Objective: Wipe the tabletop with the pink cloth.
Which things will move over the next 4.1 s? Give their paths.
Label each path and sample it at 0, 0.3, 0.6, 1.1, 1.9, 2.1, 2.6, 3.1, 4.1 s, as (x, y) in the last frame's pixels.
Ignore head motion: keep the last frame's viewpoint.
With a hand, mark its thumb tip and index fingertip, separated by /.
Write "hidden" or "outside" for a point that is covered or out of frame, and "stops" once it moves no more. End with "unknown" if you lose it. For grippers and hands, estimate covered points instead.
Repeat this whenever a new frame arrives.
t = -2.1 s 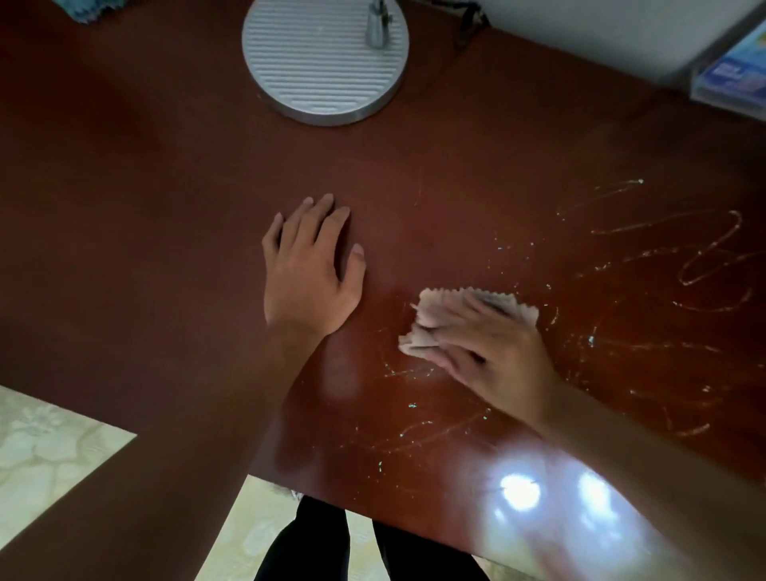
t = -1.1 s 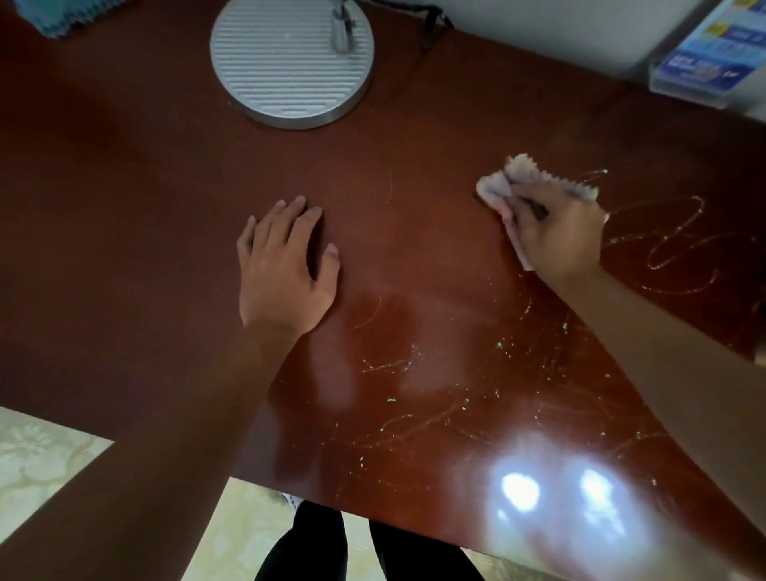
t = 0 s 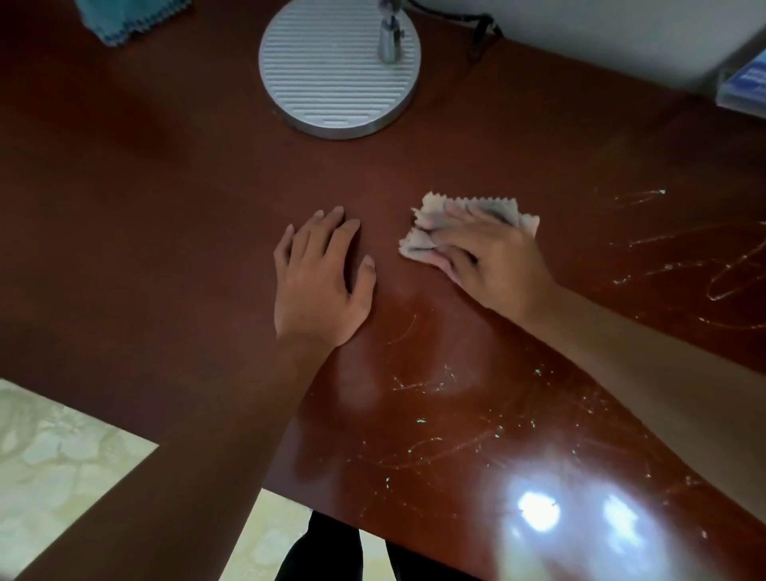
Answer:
pale pink cloth with zigzag edges: (467, 228) (436, 182) (413, 157) (483, 89) (432, 305) (443, 208) (464, 268) (445, 307) (444, 313)
left hand: (364, 256)/(351, 223) (362, 254)/(349, 222) (361, 252)/(346, 223) (362, 253)/(342, 222) (351, 251)/(347, 225) (345, 258)/(347, 229) (329, 327)/(337, 297) stops
right hand: (432, 245)/(431, 242) (402, 195)/(396, 193) (379, 161)/(370, 157) (455, 86)/(448, 82) (390, 330)/(393, 321) (413, 207)/(408, 204) (432, 263)/(427, 257) (413, 313)/(405, 304) (410, 307)/(411, 295)

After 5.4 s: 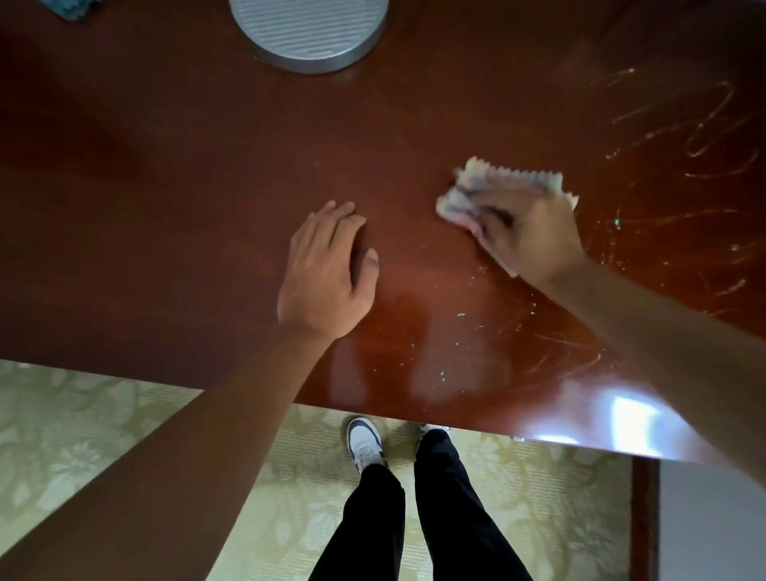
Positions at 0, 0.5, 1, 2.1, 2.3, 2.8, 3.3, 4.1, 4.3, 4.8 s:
pale pink cloth with zigzag edges: (505, 201) (500, 222) (513, 229) (476, 330) (523, 233) (489, 262) (466, 311) (480, 298) (367, 393) (394, 381)
left hand: (367, 250)/(357, 221) (370, 254)/(361, 223) (379, 267)/(376, 231) (389, 279)/(398, 257) (362, 283)/(369, 256) (349, 299)/(345, 267) (352, 299)/(345, 266) (336, 303)/(339, 273) (322, 309)/(333, 282) (325, 310)/(333, 288)
right hand: (475, 209)/(463, 197) (464, 223)/(460, 214) (480, 228)/(470, 220) (436, 358)/(423, 346) (489, 233)/(479, 222) (450, 277)/(444, 265) (430, 333)/(422, 316) (448, 292)/(442, 277) (325, 407)/(323, 388) (358, 393)/(354, 375)

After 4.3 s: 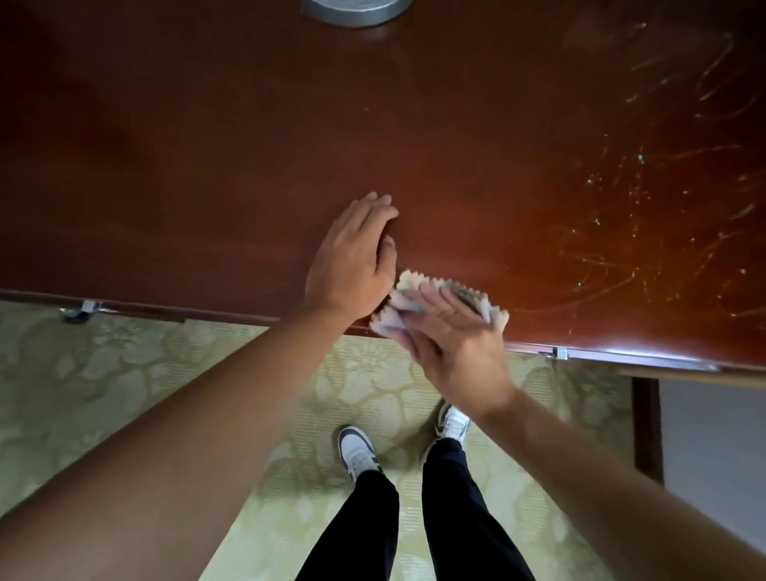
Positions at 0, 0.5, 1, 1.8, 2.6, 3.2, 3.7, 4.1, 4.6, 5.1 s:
pale pink cloth with zigzag edges: (436, 308) (459, 296) (410, 286) (341, 276) (354, 193) (333, 183) (324, 165) (241, 45) (326, 123) (388, 95)
left hand: (383, 238)/(391, 215) (387, 239)/(390, 221) (302, 237)/(300, 202) (289, 225)/(288, 204) (287, 224)/(280, 201) (279, 215)/(263, 196) (278, 215)/(260, 194) (209, 181)/(184, 168) (227, 178)/(201, 173) (267, 192)/(252, 159)
right hand: (397, 322)/(392, 307) (424, 311)/(420, 295) (376, 303)/(363, 292) (299, 300)/(298, 301) (322, 209)/(321, 206) (298, 215)/(306, 216) (291, 178)/(294, 190) (213, 50)/(202, 41) (308, 162)/(292, 116) (358, 102)/(350, 92)

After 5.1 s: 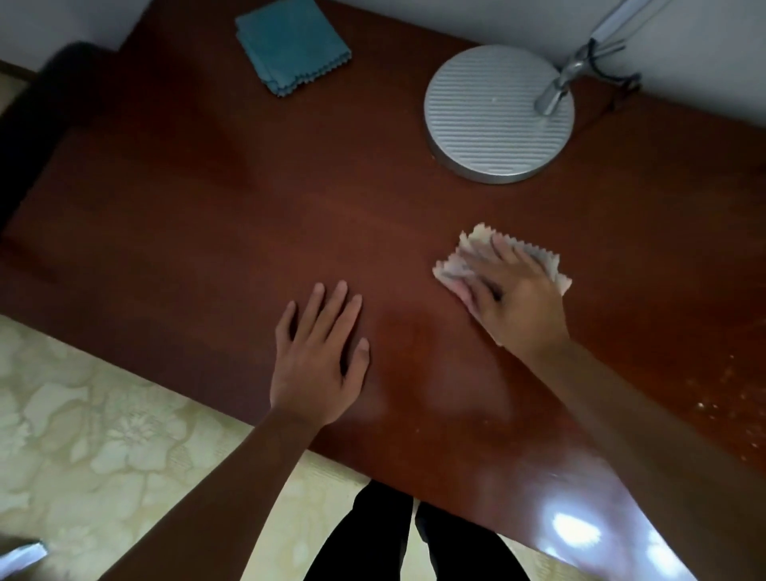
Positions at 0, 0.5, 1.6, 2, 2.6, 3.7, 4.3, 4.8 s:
pale pink cloth with zigzag edges: (500, 271) (547, 248) (583, 185) (557, 320) (553, 349) (747, 565) outside outside
left hand: (359, 337)/(353, 295) (463, 281)/(466, 244) (506, 249)/(499, 226) (483, 286)/(477, 259) (465, 346)/(459, 313) (661, 471)/(647, 422) (642, 465)/(635, 424) (657, 469)/(641, 427)
right hand: (469, 273)/(462, 252) (515, 254)/(513, 232) (556, 192)/(548, 177) (529, 333)/(521, 309) (516, 358)/(507, 340) (724, 551)/(722, 515) outside outside

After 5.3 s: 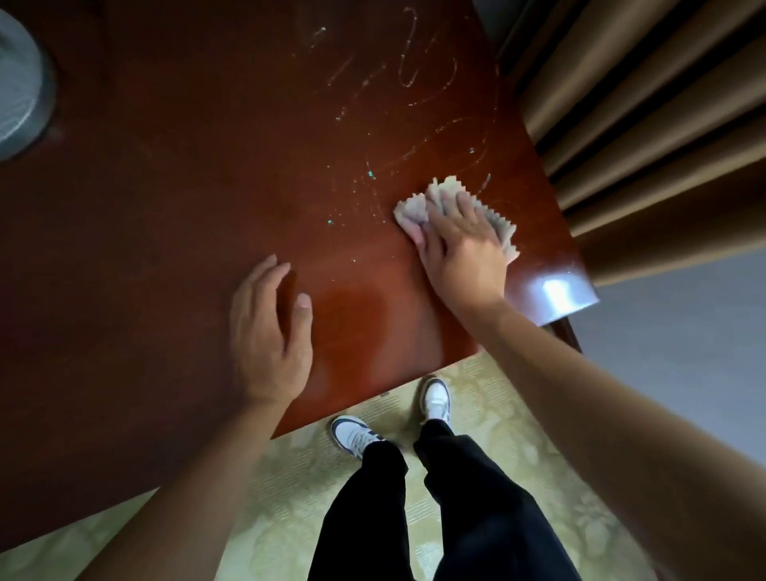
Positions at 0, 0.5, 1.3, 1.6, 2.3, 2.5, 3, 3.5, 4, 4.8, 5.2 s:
pale pink cloth with zigzag edges: (455, 225) (456, 227) (493, 255) (532, 228) (536, 218) (568, 250) (562, 278) (466, 298) (361, 321) (361, 174) (379, 122)
left hand: (300, 292)/(287, 265) (327, 258)/(315, 232) (352, 245)/(323, 224) (355, 247)/(325, 225) (352, 246)/(325, 227) (351, 244)/(324, 227) (352, 247)/(324, 227) (352, 247)/(330, 228) (279, 221)/(263, 189) (252, 215)/(237, 185) (253, 217)/(235, 187)
right hand: (425, 219)/(434, 197) (423, 230)/(432, 198) (472, 254)/(469, 243) (501, 234)/(504, 209) (526, 221)/(536, 190) (569, 251)/(582, 226) (552, 287)/(575, 258) (439, 317)/(450, 282) (335, 345)/(335, 305) (336, 195)/(339, 159) (352, 139)/(360, 103)

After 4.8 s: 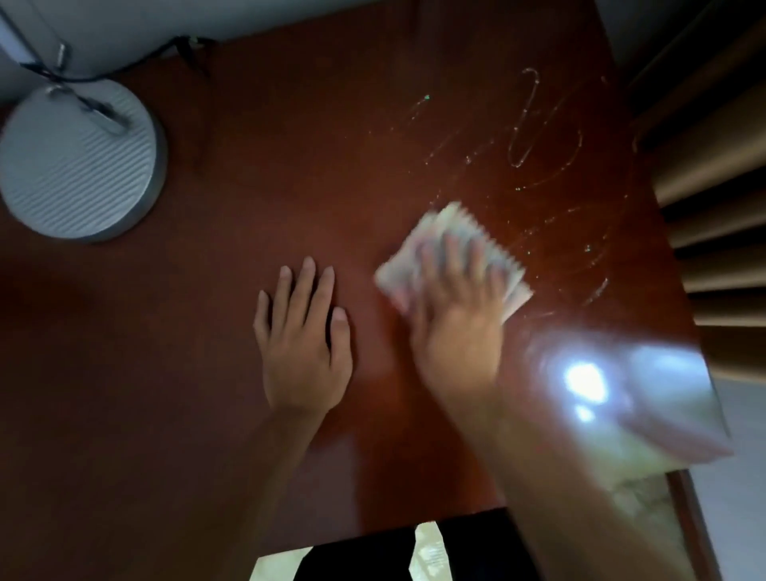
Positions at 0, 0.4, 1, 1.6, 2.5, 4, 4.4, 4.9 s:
pale pink cloth with zigzag edges: (452, 268) (480, 213) (421, 291) (440, 218) (638, 226) (457, 349) (445, 373) (418, 423)
left hand: (332, 307)/(321, 269) (333, 308)/(318, 270) (339, 271)/(334, 233) (327, 270)/(329, 233) (454, 271)/(449, 233) (384, 307)/(391, 264) (383, 321)/(390, 273) (383, 321)/(392, 275)
right hand: (421, 289)/(429, 249) (447, 229)/(460, 188) (396, 301)/(399, 264) (408, 220)/(417, 189) (603, 240)/(614, 199) (420, 361)/(423, 327) (407, 378)/(415, 343) (381, 429)/(388, 398)

